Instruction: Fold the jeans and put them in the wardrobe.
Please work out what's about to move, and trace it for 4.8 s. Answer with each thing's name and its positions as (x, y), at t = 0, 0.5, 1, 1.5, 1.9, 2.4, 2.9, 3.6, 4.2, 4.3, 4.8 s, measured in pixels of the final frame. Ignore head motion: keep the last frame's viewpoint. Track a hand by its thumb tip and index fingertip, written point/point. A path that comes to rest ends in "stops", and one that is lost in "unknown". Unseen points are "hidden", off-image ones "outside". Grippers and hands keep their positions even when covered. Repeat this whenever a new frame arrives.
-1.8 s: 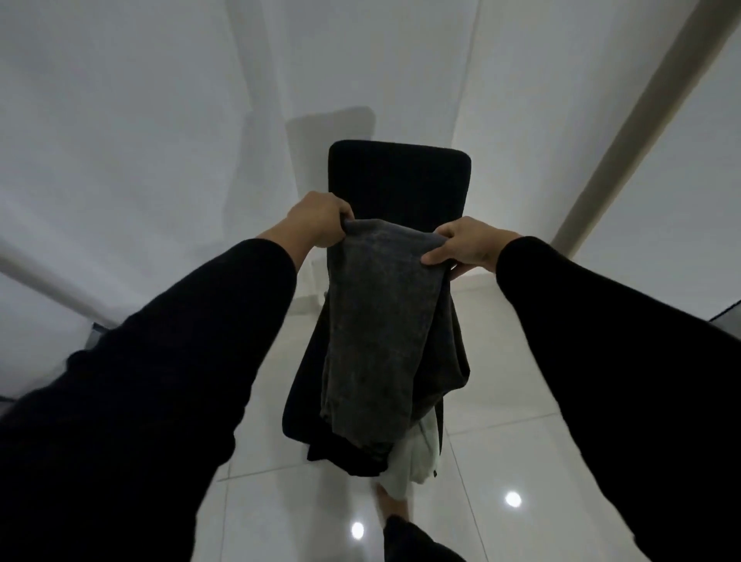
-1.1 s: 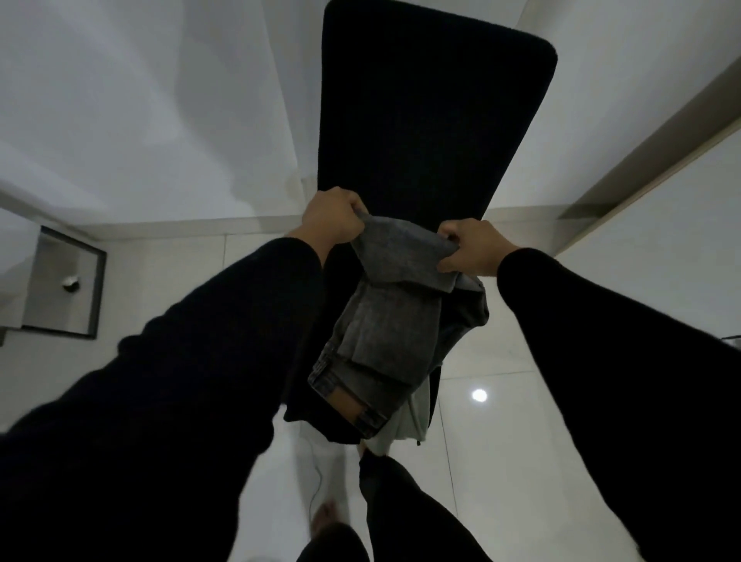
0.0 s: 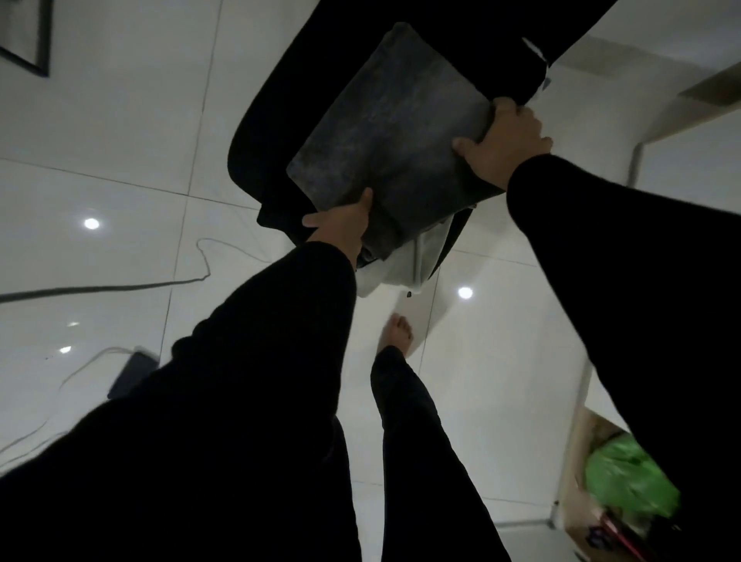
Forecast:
dark grey jeans: (394, 145) (396, 146) (503, 65) hidden outside outside outside outside outside outside outside
left hand: (373, 185)/(317, 223) (354, 192)/(330, 217) (382, 60)/(340, 88) unknown
right hand: (454, 138)/(498, 102) (444, 148)/(488, 121) (595, 115)/(623, 131) unknown

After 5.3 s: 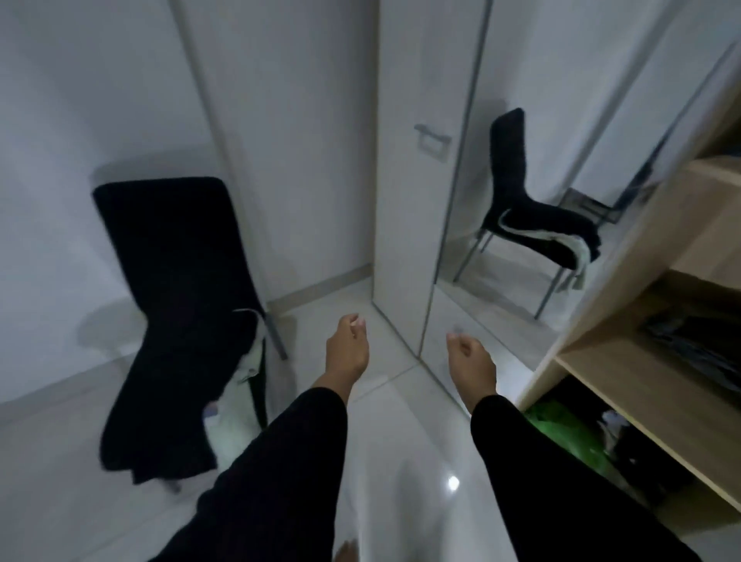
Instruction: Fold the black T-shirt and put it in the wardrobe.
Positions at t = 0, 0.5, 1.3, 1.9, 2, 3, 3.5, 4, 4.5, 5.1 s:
black printed T-shirt: (197, 377) (197, 377) (197, 377) (211, 375) (214, 376) (83, 307) outside (11, 180) (18, 218) (25, 191)
left hand: (360, 318)/(356, 315) (117, 336)/(125, 336) (146, 317)/(148, 321) (196, 354)/(201, 338) (197, 352)/(201, 338) (101, 215)/(109, 223) outside/(15, 109) outside (9, 55)/(11, 66) (36, 109)/(80, 102)
right hand: (451, 334)/(453, 339) (240, 314)/(253, 318) (200, 319)/(213, 316) (213, 350)/(218, 342) (220, 349)/(221, 344) (142, 206)/(143, 203) (29, 117)/(61, 116) (140, 150)/(140, 155) (14, 93)/(54, 113) (13, 59)/outside

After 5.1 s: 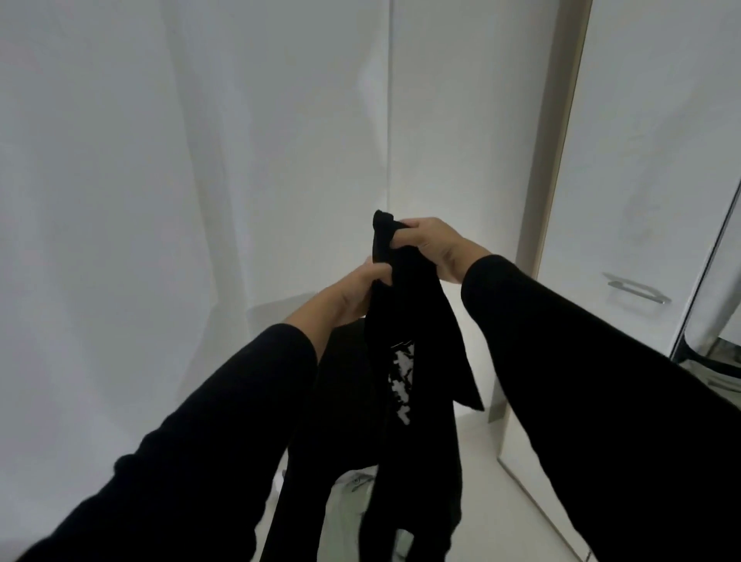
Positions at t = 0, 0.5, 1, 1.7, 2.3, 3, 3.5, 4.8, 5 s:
black printed T-shirt: (417, 377) (427, 375) (401, 383) (423, 413) (407, 380) (430, 386) (397, 401) (364, 330) (361, 370)
left hand: (396, 286)/(410, 276) (373, 305)/(381, 310) (336, 262)/(346, 258) (360, 312)/(346, 300) (331, 254)/(332, 242) (374, 239)/(410, 243) (359, 247)/(377, 271) (324, 258)/(351, 267) (318, 315)/(346, 326)
right hand: (389, 246)/(381, 242) (467, 212)/(466, 213) (512, 270)/(519, 268) (526, 290)/(526, 292) (525, 277)/(518, 257) (538, 243)/(529, 230) (481, 239)/(450, 249) (398, 254)/(379, 261) (393, 313)/(374, 322)

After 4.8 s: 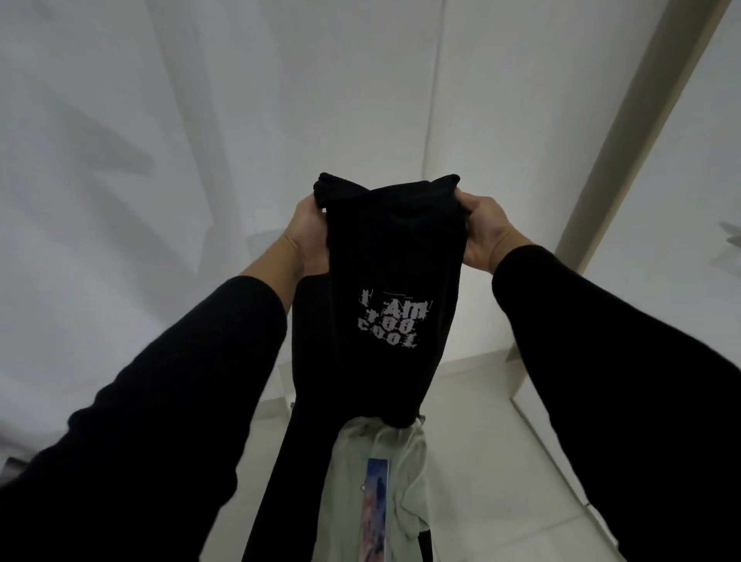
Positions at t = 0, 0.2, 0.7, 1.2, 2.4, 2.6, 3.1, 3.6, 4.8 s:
black printed T-shirt: (388, 307) (381, 357) outside (368, 539) (360, 534) (357, 539) outside outside outside
left hand: (335, 189)/(376, 207) (323, 276)/(363, 293) outside (330, 458)/(344, 464) outside outside outside outside outside
right hand: (448, 188)/(418, 198) (431, 277)/(403, 288) outside (404, 449)/(402, 454) (386, 479)/(391, 475) (388, 483)/(390, 474) (496, 542)/(509, 521) outside unknown

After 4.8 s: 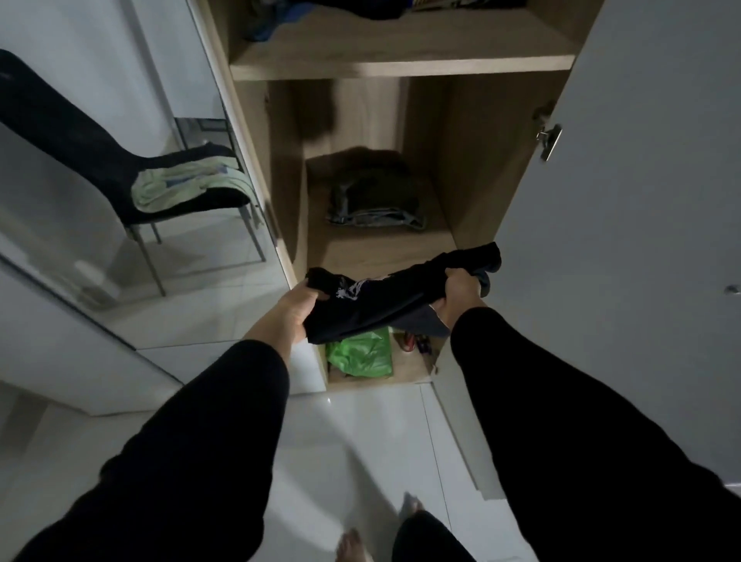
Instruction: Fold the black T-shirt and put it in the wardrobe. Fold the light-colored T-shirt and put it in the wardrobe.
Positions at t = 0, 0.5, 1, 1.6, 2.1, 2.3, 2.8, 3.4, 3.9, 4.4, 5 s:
black printed T-shirt: (388, 297) (391, 227) (388, 261) (393, 261) (393, 261) (393, 261) (393, 261) hidden hidden hidden hidden
pale green Nevada T-shirt: (191, 183) (191, 183) (191, 183) (191, 183) (191, 183) (191, 183) (191, 183) (191, 183) (191, 183) outside outside
right hand: (439, 274)/(448, 270) (430, 211)/(433, 215) (435, 282)/(461, 273) (416, 285)/(421, 268) (393, 274)/(411, 268) (369, 319)/(387, 306) (160, 469)/(186, 420) outside outside outside outside

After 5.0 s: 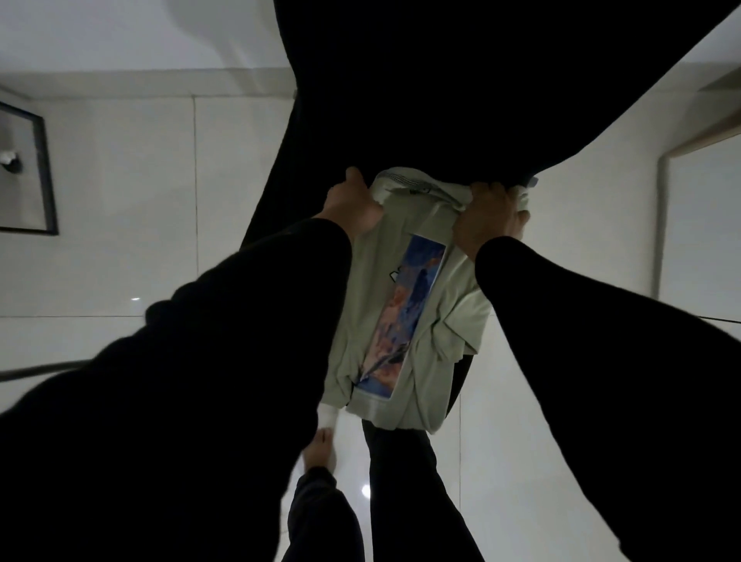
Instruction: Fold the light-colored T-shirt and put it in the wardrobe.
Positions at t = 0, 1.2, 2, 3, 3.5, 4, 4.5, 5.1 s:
pale green Nevada T-shirt: (405, 301) hidden hidden hidden hidden hidden hidden (341, 512)

